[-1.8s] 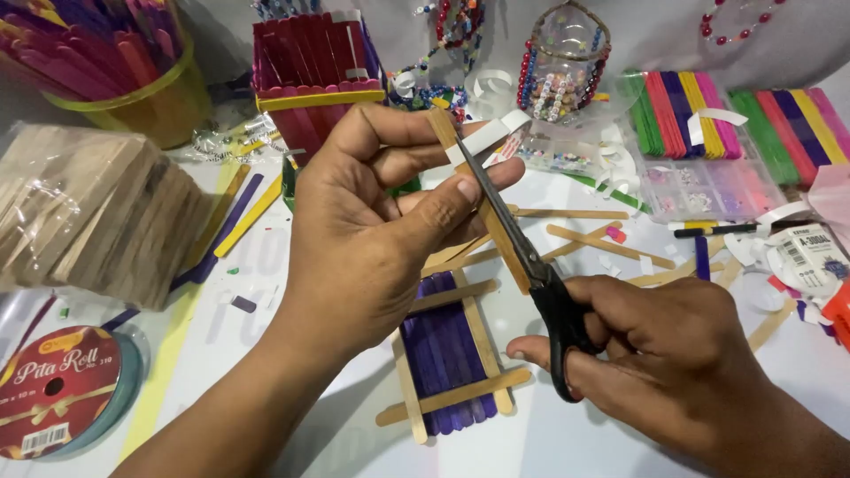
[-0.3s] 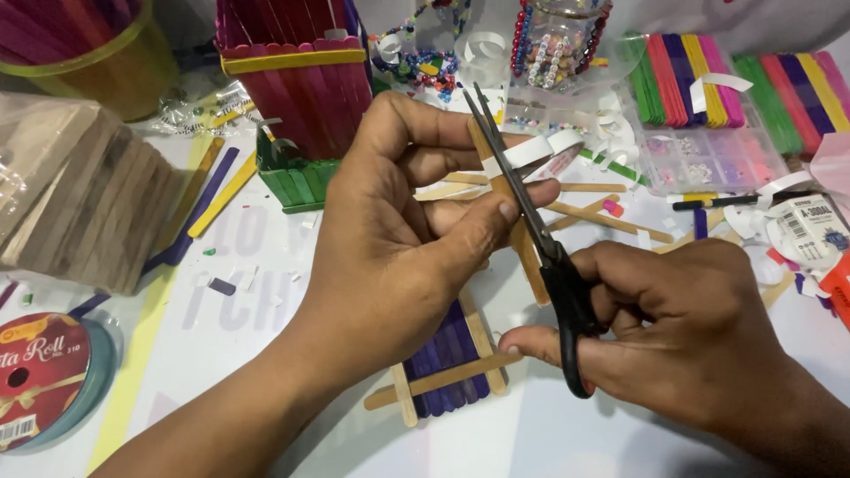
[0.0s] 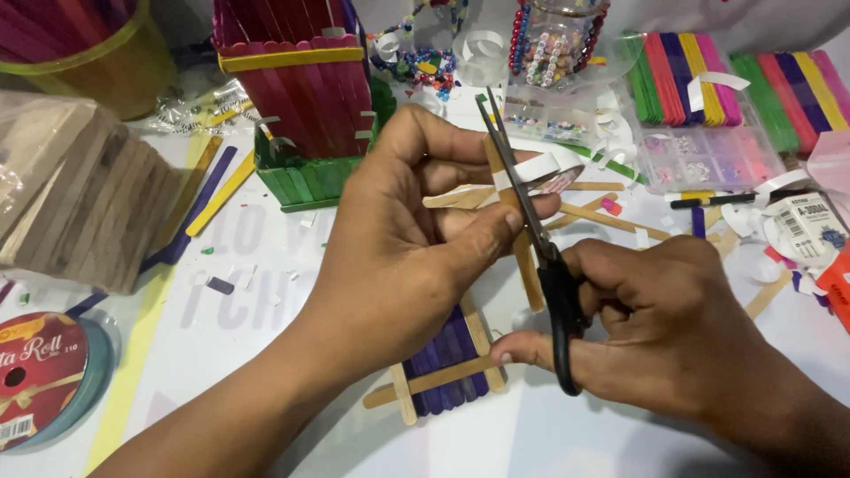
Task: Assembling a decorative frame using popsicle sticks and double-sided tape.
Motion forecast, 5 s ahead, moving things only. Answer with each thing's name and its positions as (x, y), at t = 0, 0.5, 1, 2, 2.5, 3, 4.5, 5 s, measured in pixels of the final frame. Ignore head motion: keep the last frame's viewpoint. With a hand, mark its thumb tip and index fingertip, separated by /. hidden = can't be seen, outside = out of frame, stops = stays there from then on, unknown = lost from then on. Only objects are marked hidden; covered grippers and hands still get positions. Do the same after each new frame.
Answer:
black-handled scissors: (542, 246) (622, 173) (637, 199) (599, 198) stops
plain wooden popsicle stick with tape: (513, 223) (521, 231) (528, 262) (527, 269) (531, 273) (537, 287) (537, 220) (555, 246)
roll of white double-sided tape: (538, 177) (540, 232) (543, 283) stops
left hand: (518, 212)/(483, 166) (521, 210)/(492, 164) (536, 254)/(552, 198) (538, 249)/(542, 213) (546, 258)/(552, 178) (547, 272)/(541, 179) (555, 227)/(472, 127) (569, 267)/(560, 243)
right hand: (502, 361)/(578, 323) (569, 278)/(590, 220) (671, 248)/(700, 213) (578, 286)/(592, 282) (591, 279)/(586, 229) (589, 263)/(563, 261) (558, 279)/(559, 289) (547, 313)/(545, 304)

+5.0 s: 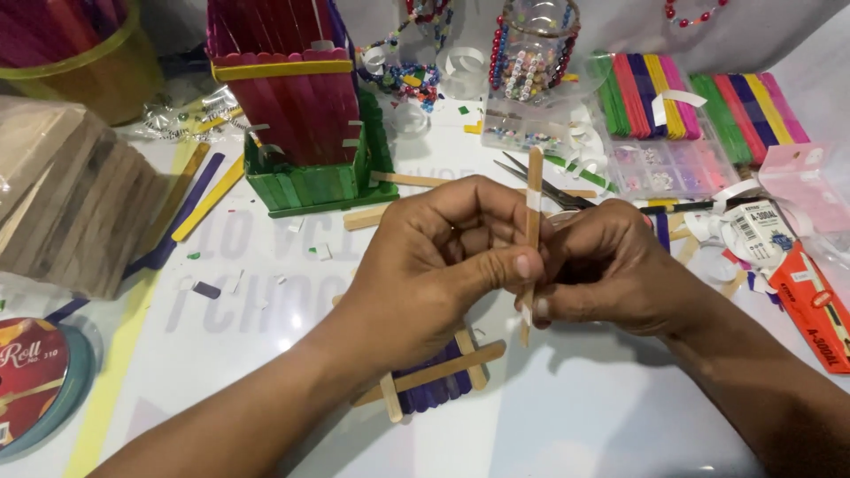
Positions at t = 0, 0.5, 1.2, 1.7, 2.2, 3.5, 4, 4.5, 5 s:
plain wooden popsicle stick with tape: (531, 246) (529, 247) (538, 264) (525, 257) (495, 210) (528, 279) (528, 280) (534, 284) (537, 281)
left hand: (543, 261)/(535, 240) (540, 254)/(529, 241) (546, 279)/(531, 265) (533, 270)/(529, 248) (508, 231)/(498, 207) (537, 277)/(543, 262) (542, 271)/(546, 258) (543, 271)/(549, 263) (551, 281)/(551, 271)
right hand: (525, 309)/(523, 301) (538, 314)/(534, 313) (561, 350)/(551, 326) (547, 326)/(529, 310) (548, 287)/(533, 277) (533, 251)/(542, 241) (537, 248)/(543, 241) (559, 249)/(555, 237) (546, 263)/(552, 240)

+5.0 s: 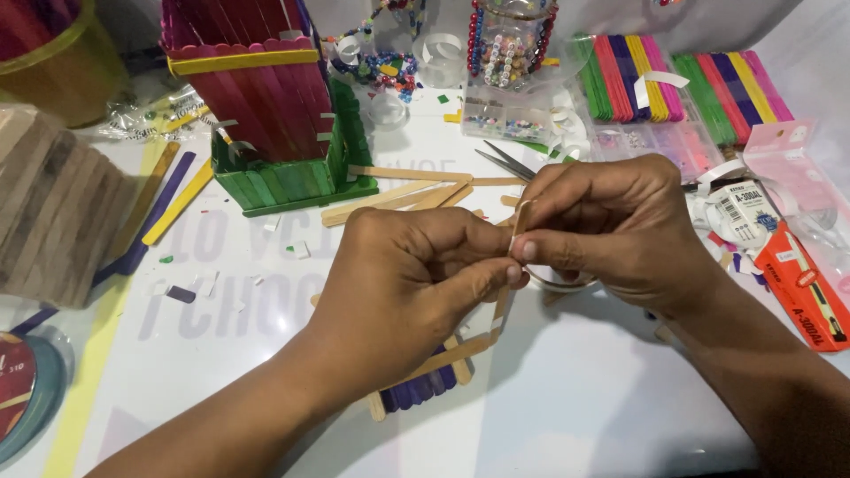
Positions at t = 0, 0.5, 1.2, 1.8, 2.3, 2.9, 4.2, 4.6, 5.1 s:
plain wooden popsicle stick with tape: (509, 272) (522, 280) (510, 278) (510, 273) (516, 260) (511, 281) (505, 288) (509, 265) (498, 259)
left hand: (521, 272)/(522, 262) (533, 276)/(529, 281) (523, 268)/(521, 269) (520, 264)/(518, 269) (517, 264)/(503, 287) (523, 266)/(520, 264) (514, 271)/(518, 262) (525, 278)/(529, 221) (513, 259)/(523, 234)
right hand: (518, 253)/(523, 230) (543, 258)/(531, 243) (536, 240)/(532, 230) (531, 238)/(529, 234) (520, 250)/(528, 240) (544, 235)/(531, 231) (537, 252)/(531, 240) (521, 229)/(533, 236) (520, 233)/(526, 236)

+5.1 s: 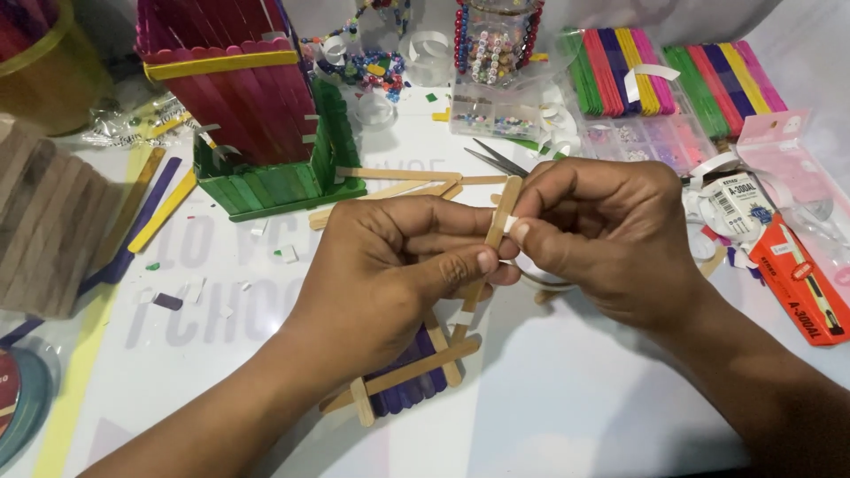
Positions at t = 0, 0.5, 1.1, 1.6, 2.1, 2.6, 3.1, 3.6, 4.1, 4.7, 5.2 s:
plain wooden popsicle stick with tape: (485, 259) (486, 247) (478, 243) (465, 227) (486, 257) (505, 294) (487, 259) (519, 280) (501, 257) (513, 311) (506, 280)
left hand: (499, 259)/(510, 233) (493, 247)/(470, 198) (490, 241)/(487, 205) (474, 223)/(469, 184) (461, 218)/(420, 78) (501, 299)/(508, 301) (486, 268)/(467, 295) (519, 287)/(522, 298) (503, 268)/(501, 271) (508, 318)/(513, 328) (505, 286)/(505, 299)
right hand: (506, 232)/(513, 236) (520, 229)/(523, 226) (541, 212)/(539, 215) (507, 255)/(496, 260) (513, 207)/(506, 200) (548, 214)/(561, 212) (500, 247)/(492, 240) (544, 247)/(511, 236) (526, 230)/(511, 223) (546, 282)/(521, 263) (550, 240)/(504, 227)

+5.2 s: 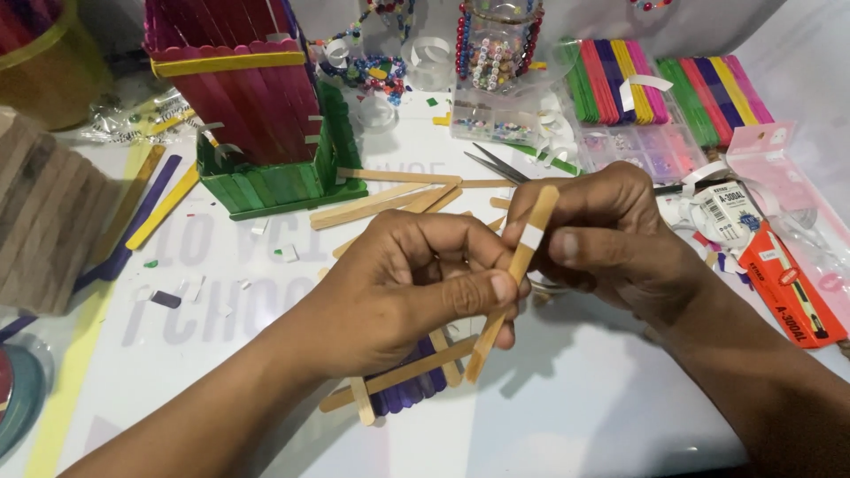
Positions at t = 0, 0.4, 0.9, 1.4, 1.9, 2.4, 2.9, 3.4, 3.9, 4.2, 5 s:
plain wooden popsicle stick with tape: (513, 283) (497, 261) (494, 269) (503, 269) (506, 269) (507, 248) (499, 259) (503, 277) (505, 258) (498, 258) (486, 251)
left hand: (513, 288)/(512, 301) (520, 300)/(524, 280) (521, 284)/(520, 288) (514, 288)/(513, 309) (516, 282)/(501, 317) (517, 264)/(522, 265) (520, 266)/(505, 275) (517, 279)/(510, 298) (522, 275)/(518, 277) (511, 267)/(510, 274) (499, 257)/(498, 268)
right hand: (555, 244)/(510, 232) (518, 240)/(515, 232) (519, 244)/(512, 231) (516, 248)/(517, 250) (513, 256)/(514, 252) (526, 233)/(523, 227) (518, 249)/(502, 230) (529, 261)/(501, 238) (529, 229)/(533, 231) (512, 245)/(520, 233) (500, 205)/(527, 210)

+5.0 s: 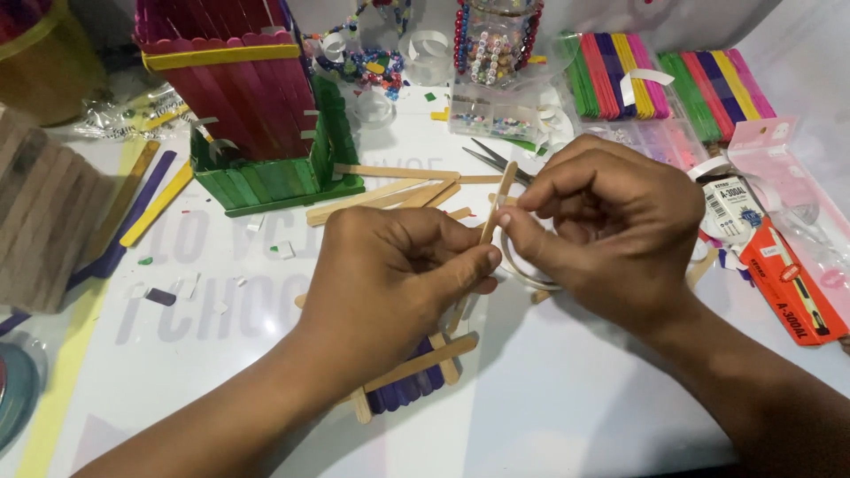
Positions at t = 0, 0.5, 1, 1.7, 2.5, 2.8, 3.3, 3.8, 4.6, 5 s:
plain wooden popsicle stick with tape: (483, 247) (499, 262) (499, 242) (514, 273) (454, 205) (445, 186) (473, 211) (488, 229) (587, 137) (571, 145)
purple and plain popsicle stick frame: (397, 356) (397, 356) (397, 356) (397, 356) (397, 356) (397, 356) (397, 356) (397, 356) (388, 343) (407, 372)
left hand: (496, 252)/(495, 264) (493, 265)/(486, 288) (507, 252)/(509, 261) (513, 280)/(519, 291) (461, 202)/(458, 206) (453, 196)/(448, 209) (472, 214)/(474, 214) (481, 235)/(485, 228) (388, 306)/(430, 312) (404, 306)/(402, 315)
right hand: (497, 200)/(525, 204) (520, 217)/(526, 231) (548, 206)/(546, 208) (526, 188)/(511, 198) (503, 234)/(492, 200) (462, 249)/(474, 225) (513, 226)/(494, 221) (499, 265)/(495, 256) (588, 187)/(614, 210) (576, 191)/(578, 203)

